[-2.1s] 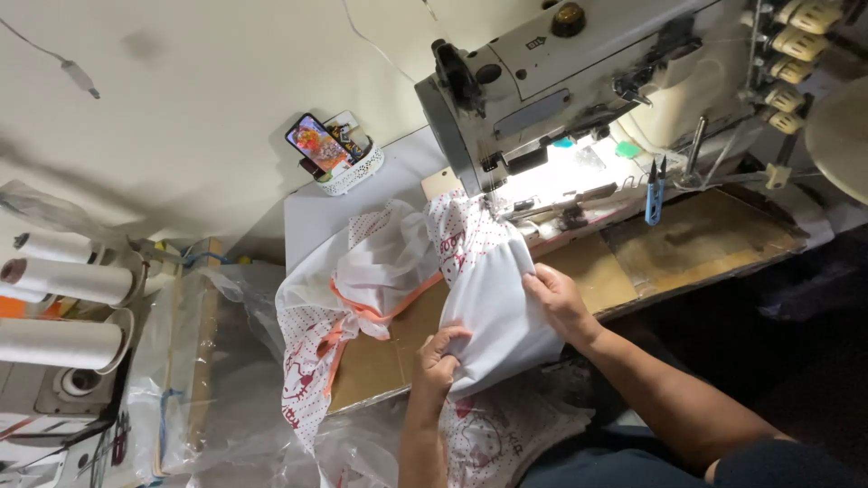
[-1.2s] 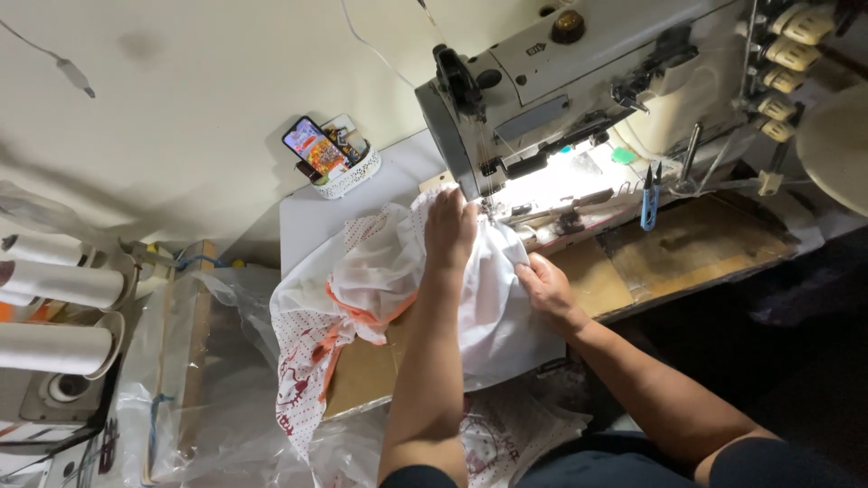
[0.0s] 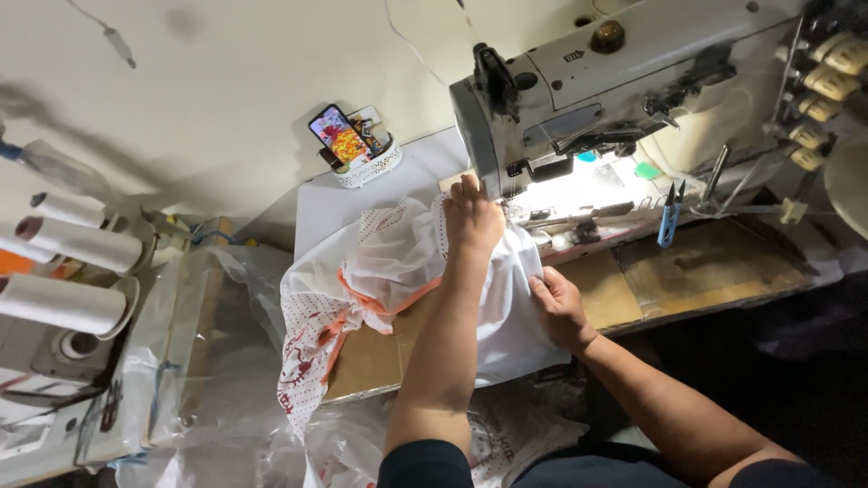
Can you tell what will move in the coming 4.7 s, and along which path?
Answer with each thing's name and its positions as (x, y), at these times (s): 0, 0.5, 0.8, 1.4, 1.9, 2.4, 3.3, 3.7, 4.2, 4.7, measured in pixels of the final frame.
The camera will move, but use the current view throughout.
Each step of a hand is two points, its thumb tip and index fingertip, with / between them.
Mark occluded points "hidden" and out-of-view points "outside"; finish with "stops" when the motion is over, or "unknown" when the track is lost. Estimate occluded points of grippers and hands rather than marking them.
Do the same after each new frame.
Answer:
white printed garment with orange trim: (502, 298) (506, 296) (507, 296) (493, 285) (487, 247) (455, 225) (428, 247) (415, 244) stops
white printed garment with orange trim: (332, 298) (332, 298) (332, 298) (332, 298) (332, 298) (332, 298) (332, 298) (318, 318) (317, 325) (317, 325)
left hand: (489, 204)/(484, 193) (478, 204)/(478, 194) (489, 199)/(477, 188) (466, 327)/(476, 307) (478, 270)/(481, 254) (501, 247)/(511, 233) (376, 242)/(367, 235) (370, 314)/(353, 300) (454, 466)/(458, 470) (467, 448)/(465, 455)
right hand: (535, 275)/(534, 287) (535, 278)/(532, 291) (535, 276)/(533, 289) (537, 273)/(538, 290) (531, 261)/(536, 280) (525, 269)/(522, 282) (503, 313)/(503, 310) (504, 314)/(503, 314) (499, 481)/(494, 468) (490, 484)/(489, 456)

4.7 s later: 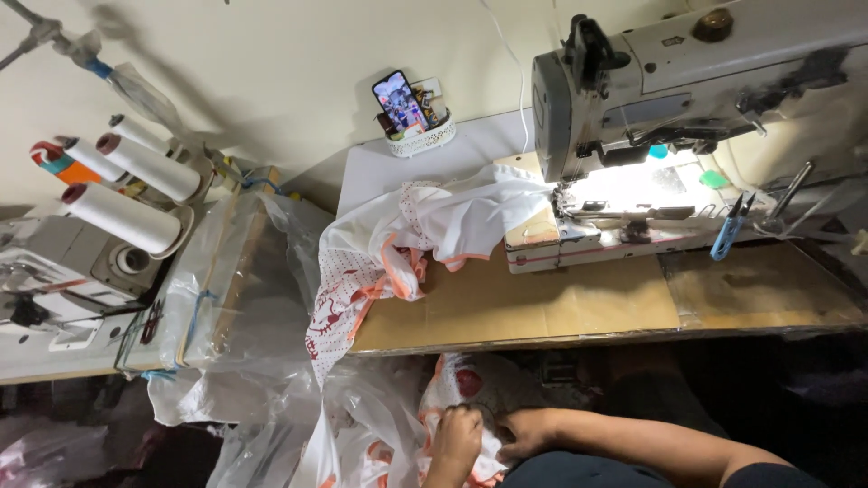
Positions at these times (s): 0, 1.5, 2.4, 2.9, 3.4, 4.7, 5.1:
white printed garment with orange trim: (468, 407) (541, 316) (543, 309) (545, 310) (548, 314) (562, 330) (571, 329)
left hand: (479, 422)/(476, 428) (528, 221)/(533, 226) (551, 239)/(556, 208) (548, 227)/(555, 208) (557, 216)/(566, 222) (570, 249)/(563, 211) (575, 245)/(564, 220)
right hand: (498, 459)/(499, 435) (552, 255)/(549, 261) (560, 235)/(560, 239) (573, 253)/(587, 233) (569, 252)/(564, 264) (580, 252)/(574, 264) (568, 259)/(570, 266)

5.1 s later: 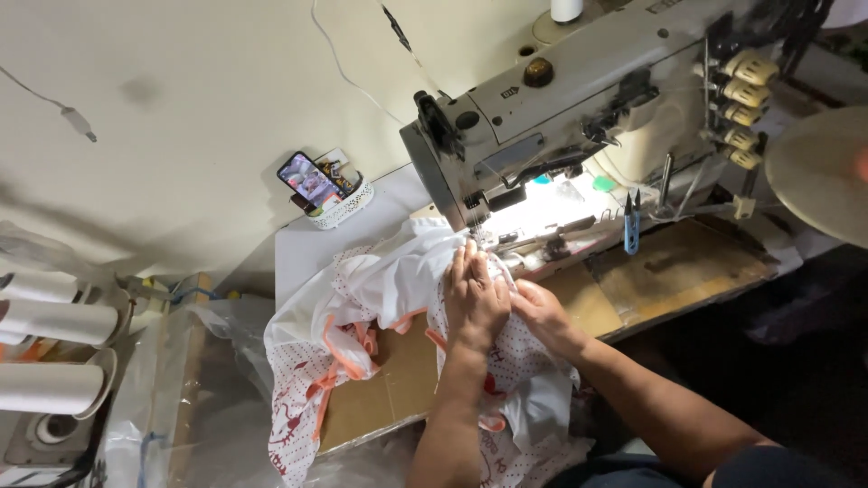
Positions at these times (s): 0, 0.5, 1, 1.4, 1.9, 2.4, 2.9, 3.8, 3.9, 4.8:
white printed garment with orange trim: (518, 363) (514, 365) (488, 331) (467, 307) (471, 307) (481, 319) (482, 325) (473, 301) (473, 301) (457, 281)
left hand: (500, 278)/(484, 256) (499, 280)/(486, 255) (434, 337)/(442, 331) (408, 267)/(412, 265) (455, 362)/(467, 347) (454, 388)/(464, 363) (460, 393)/(473, 369) (462, 361)/(472, 338) (460, 363)/(471, 337) (417, 315)/(423, 289)
right hand: (499, 292)/(502, 299) (500, 289)/(507, 300) (508, 291)/(505, 296) (508, 295)/(520, 307) (509, 299)/(513, 300) (533, 312)/(539, 296) (520, 314)/(532, 332) (514, 284)/(522, 302) (516, 281)/(522, 300) (511, 286)/(515, 301)

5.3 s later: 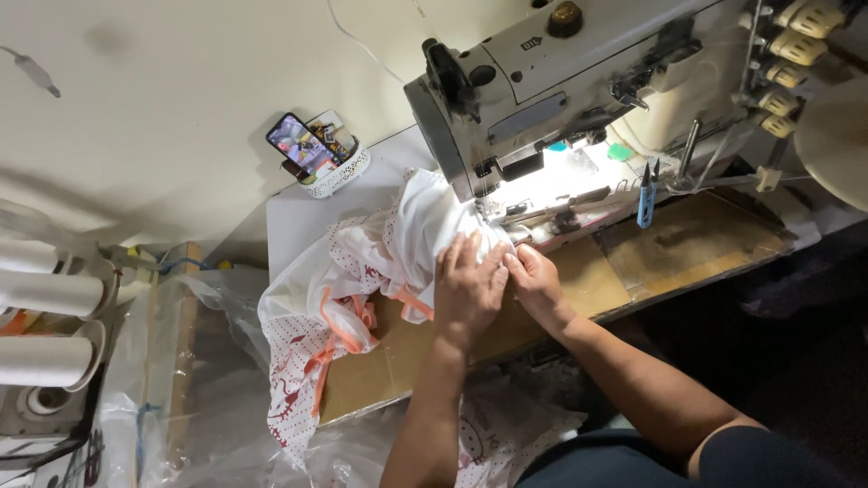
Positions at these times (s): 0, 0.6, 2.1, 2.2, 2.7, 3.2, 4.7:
white printed garment with orange trim: (434, 237) (413, 231) stops
white printed garment with orange trim: (488, 427) (472, 441) (496, 330) (498, 327) (492, 324) (498, 326) (530, 340)
left hand: (504, 268)/(503, 247) (442, 393)/(448, 387) (457, 246)/(463, 228) (462, 245)/(466, 223) (469, 242)/(464, 226) (464, 241)/(484, 229) (506, 241)/(484, 215)
right hand: (508, 255)/(516, 274) (527, 382)/(539, 388) (487, 270)/(490, 266) (486, 268)/(485, 264) (505, 262)/(505, 241) (500, 259)/(499, 273) (525, 252)/(518, 266)

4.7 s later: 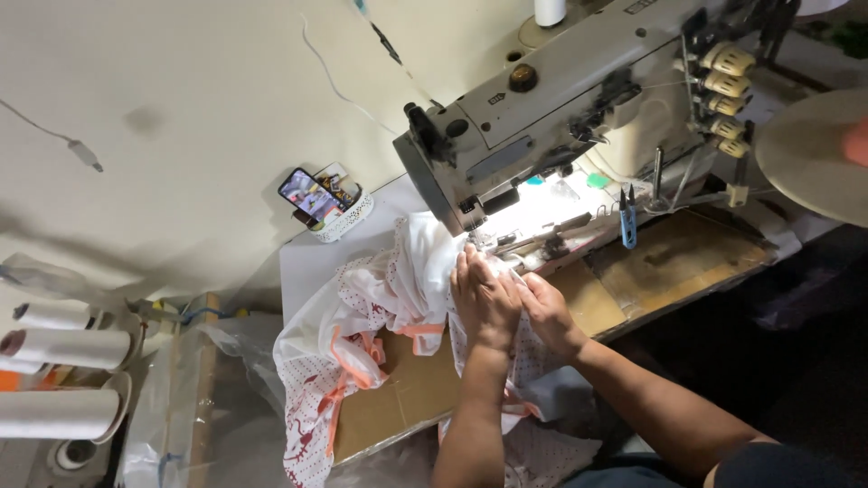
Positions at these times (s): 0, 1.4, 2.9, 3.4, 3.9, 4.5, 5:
white printed garment with orange trim: (529, 366) (470, 328) (477, 315) (475, 316) (479, 321) (483, 319) (486, 319)
left hand: (500, 273)/(477, 250) (473, 402)/(475, 397) (430, 340)/(439, 306) (423, 333)/(433, 299) (451, 258)/(461, 248) (455, 240)/(447, 236) (454, 241)/(447, 237)
right hand: (519, 282)/(514, 296) (512, 291)/(522, 308) (508, 286)/(515, 300) (509, 287)/(516, 300) (507, 291)/(516, 302) (509, 297)/(517, 308) (514, 295)/(517, 307)

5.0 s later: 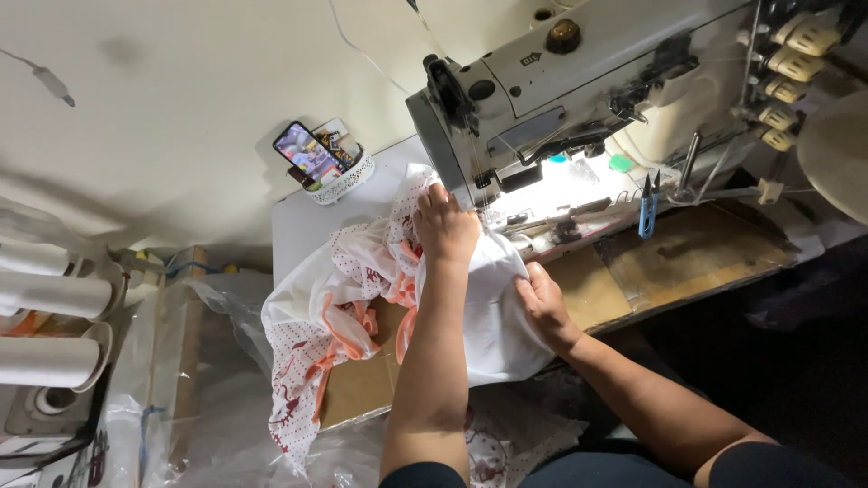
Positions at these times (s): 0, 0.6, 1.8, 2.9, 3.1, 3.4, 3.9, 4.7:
white printed garment with orange trim: (359, 258) (359, 258) (359, 258) (359, 258) (359, 258) (359, 258) (359, 258) (281, 381)
white printed garment with orange trim: (488, 298) (481, 301) (487, 299) (479, 283) (475, 286) (466, 278) (426, 259) (386, 301)
white printed garment with orange trim: (302, 342) (302, 342) (302, 342) (302, 342) (302, 342) (302, 342) (302, 342) (272, 463)
left hand: (462, 214)/(454, 209) (459, 209)/(456, 203) (457, 207)/(452, 201) (466, 316)/(466, 306) (444, 341)/(452, 330) (421, 313)/(432, 298) (503, 271)/(505, 251) (352, 347)/(338, 324)
right hand: (520, 276)/(522, 288) (511, 285)/(514, 298) (516, 283)/(516, 297) (518, 282)/(526, 297) (517, 280)/(533, 295) (516, 273)/(530, 289) (516, 269)/(516, 283) (512, 314)/(513, 312)

